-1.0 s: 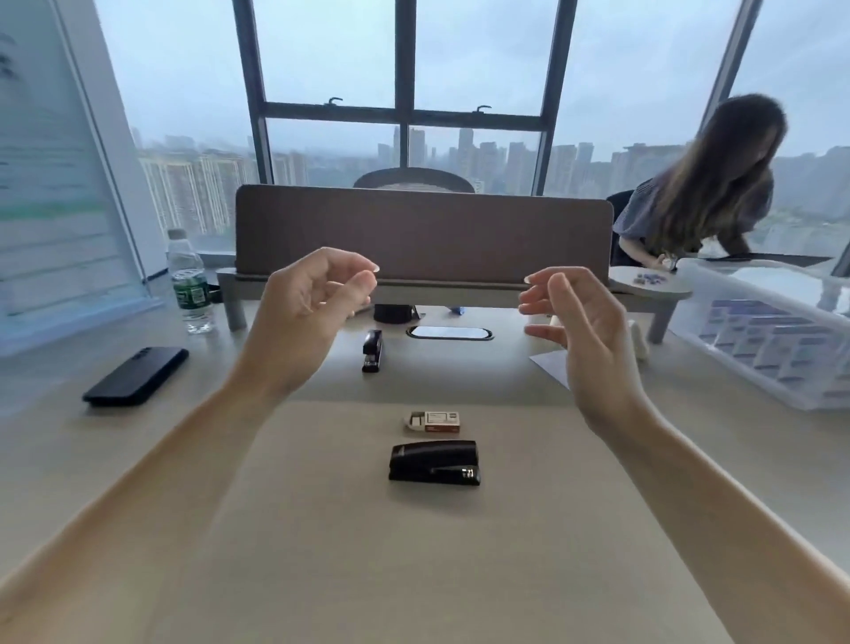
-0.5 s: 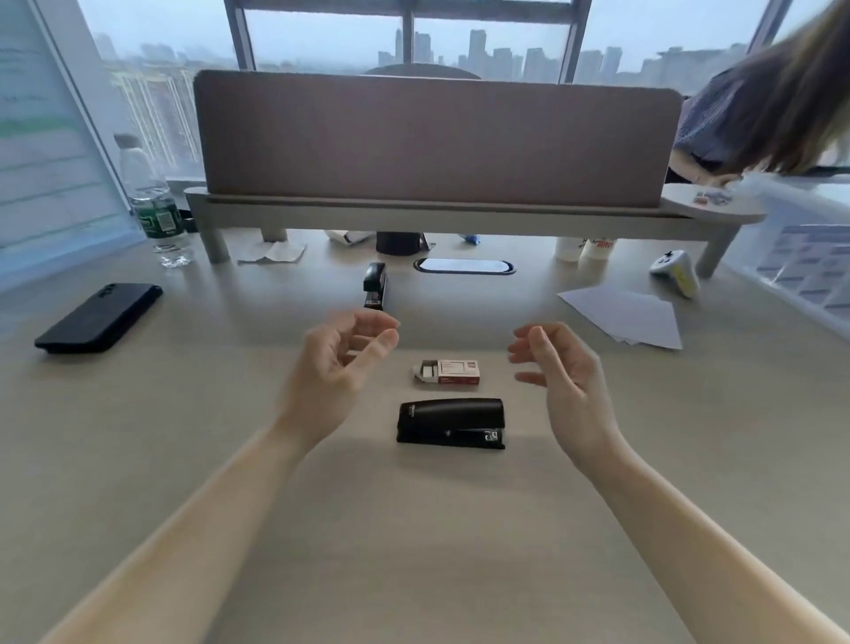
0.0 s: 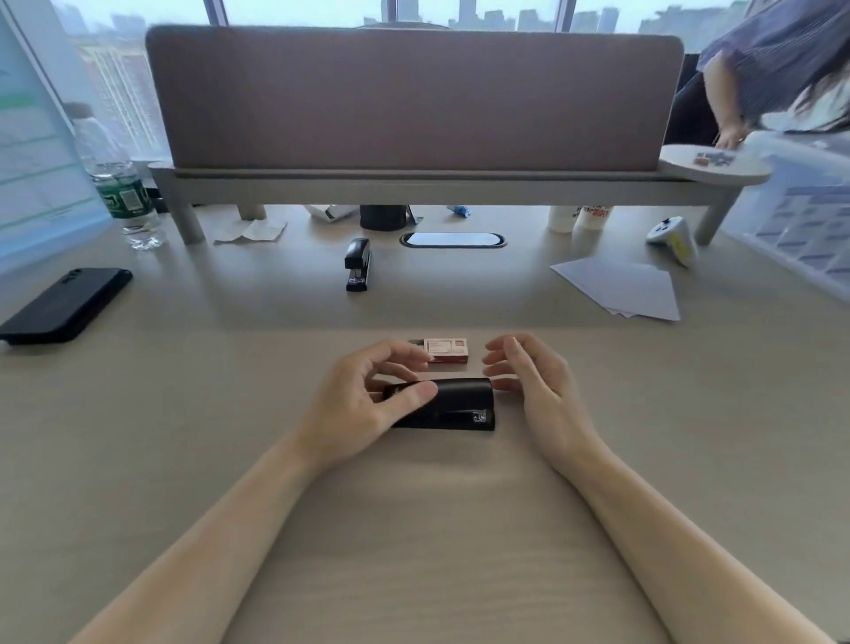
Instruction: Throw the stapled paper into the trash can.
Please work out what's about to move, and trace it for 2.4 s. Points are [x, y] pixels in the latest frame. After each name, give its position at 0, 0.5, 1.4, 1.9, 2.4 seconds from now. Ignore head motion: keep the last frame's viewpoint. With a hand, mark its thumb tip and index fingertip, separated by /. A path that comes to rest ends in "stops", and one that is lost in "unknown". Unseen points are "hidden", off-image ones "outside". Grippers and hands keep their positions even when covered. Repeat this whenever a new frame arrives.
large black stapler: [441, 404] [438, 398] [412, 404] [387, 310] hidden
left hand: [432, 388]/[428, 369] [454, 402]/[452, 374] [403, 362]/[434, 361] [388, 291]/[386, 279] [397, 252]/[395, 247]
right hand: [509, 342]/[486, 356] [465, 421]/[464, 380] [469, 404]/[467, 381] [479, 386]/[474, 377] [478, 373]/[478, 377]

